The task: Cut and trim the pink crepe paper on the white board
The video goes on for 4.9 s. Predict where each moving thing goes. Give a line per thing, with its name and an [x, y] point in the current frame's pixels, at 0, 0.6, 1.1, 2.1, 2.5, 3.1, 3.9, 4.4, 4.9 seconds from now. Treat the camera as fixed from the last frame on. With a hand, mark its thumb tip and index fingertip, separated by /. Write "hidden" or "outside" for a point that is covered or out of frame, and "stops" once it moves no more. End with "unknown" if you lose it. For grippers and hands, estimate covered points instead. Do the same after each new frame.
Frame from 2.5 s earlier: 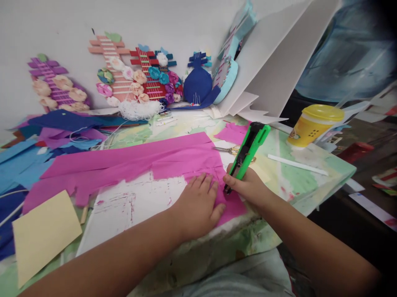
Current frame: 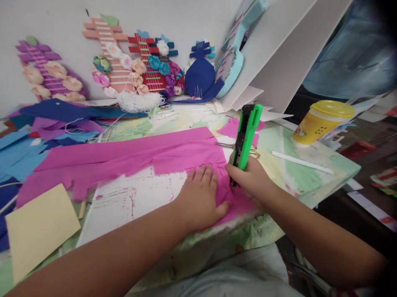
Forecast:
green and black utility knife: [244, 141] [239, 146] [231, 151] [295, 195] [299, 181] [289, 167] [288, 165] [287, 171] [287, 163]
right hand: [227, 167]/[232, 171] [223, 171]/[229, 176] [219, 174]/[220, 176] [238, 182]/[242, 180] [236, 188]/[245, 188] [233, 187]/[242, 187] [234, 184]/[246, 189] [230, 188]/[242, 192] [234, 182]/[245, 190]

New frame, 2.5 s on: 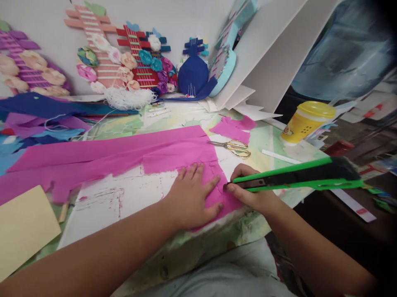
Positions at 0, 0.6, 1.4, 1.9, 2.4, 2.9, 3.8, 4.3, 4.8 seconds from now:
green and black utility knife: [285, 178] [277, 165] [276, 162] [275, 168] [275, 161] [274, 169] [274, 160] [277, 166] [274, 161]

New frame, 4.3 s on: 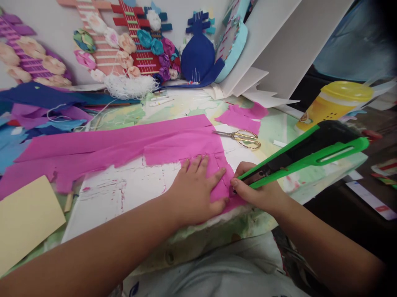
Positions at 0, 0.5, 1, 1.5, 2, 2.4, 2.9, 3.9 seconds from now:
green and black utility knife: [295, 158] [293, 153] [302, 166] [296, 150] [293, 149] [294, 158] [294, 151] [297, 169]
left hand: [227, 201]/[224, 169] [228, 199]/[224, 169] [227, 199]/[225, 169] [229, 200]/[225, 169] [229, 200]/[225, 168] [228, 199]/[224, 169] [228, 198]/[220, 167] [227, 198]/[212, 166]
right hand: [230, 178]/[243, 186] [232, 177]/[245, 183] [231, 182]/[241, 188] [236, 173]/[242, 180] [233, 176]/[240, 182] [230, 181]/[240, 187] [233, 173]/[241, 180] [243, 164]/[230, 162]

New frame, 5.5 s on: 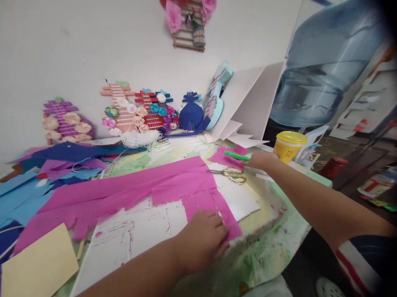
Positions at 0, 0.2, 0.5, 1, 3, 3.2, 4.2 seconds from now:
green and black utility knife: hidden [243, 160] [247, 163] [251, 165] stops
gold-handled scissors: [229, 174] [229, 174] [229, 174] [228, 173] [288, 283] [274, 288] [266, 281]
left hand: [227, 245]/[223, 240] [226, 244]/[222, 244] [225, 244]/[220, 245] [217, 219]/[207, 231] [225, 236]/[218, 225] [227, 248]/[219, 236] [226, 249]/[220, 248]

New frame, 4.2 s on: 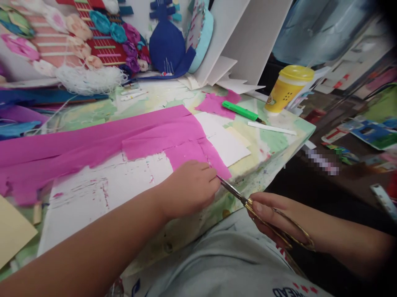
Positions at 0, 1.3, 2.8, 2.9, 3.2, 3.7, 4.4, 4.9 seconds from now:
gold-handled scissors: [253, 208] [247, 205] [249, 102] [216, 107] [204, 114] [216, 106] [209, 117] [215, 113]
left hand: [216, 189]/[209, 190] [209, 177]/[209, 165] [214, 176]/[200, 152] [212, 174]/[200, 152] [218, 181]/[202, 155] [212, 163]/[198, 145] [212, 167]/[199, 147] [213, 169]/[201, 146]
right hand: [247, 203]/[261, 224] [237, 207]/[251, 220] [236, 112]/[244, 131] [205, 101]/[212, 117] [194, 113]/[203, 123] [204, 115]/[214, 127] [208, 127]/[212, 125] [213, 119]/[218, 122]

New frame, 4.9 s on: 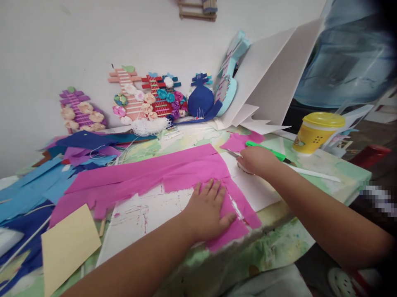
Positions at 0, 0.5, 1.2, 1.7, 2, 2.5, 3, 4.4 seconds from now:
gold-handled scissors: [238, 157] [248, 159] stops
right hand: [236, 160]/[242, 162] [220, 172]/[223, 158] [223, 168]/[221, 157] [224, 177]/[225, 165] [225, 183]/[220, 163] [226, 176]/[219, 167] [219, 177]/[217, 159] [186, 174]/[192, 158]

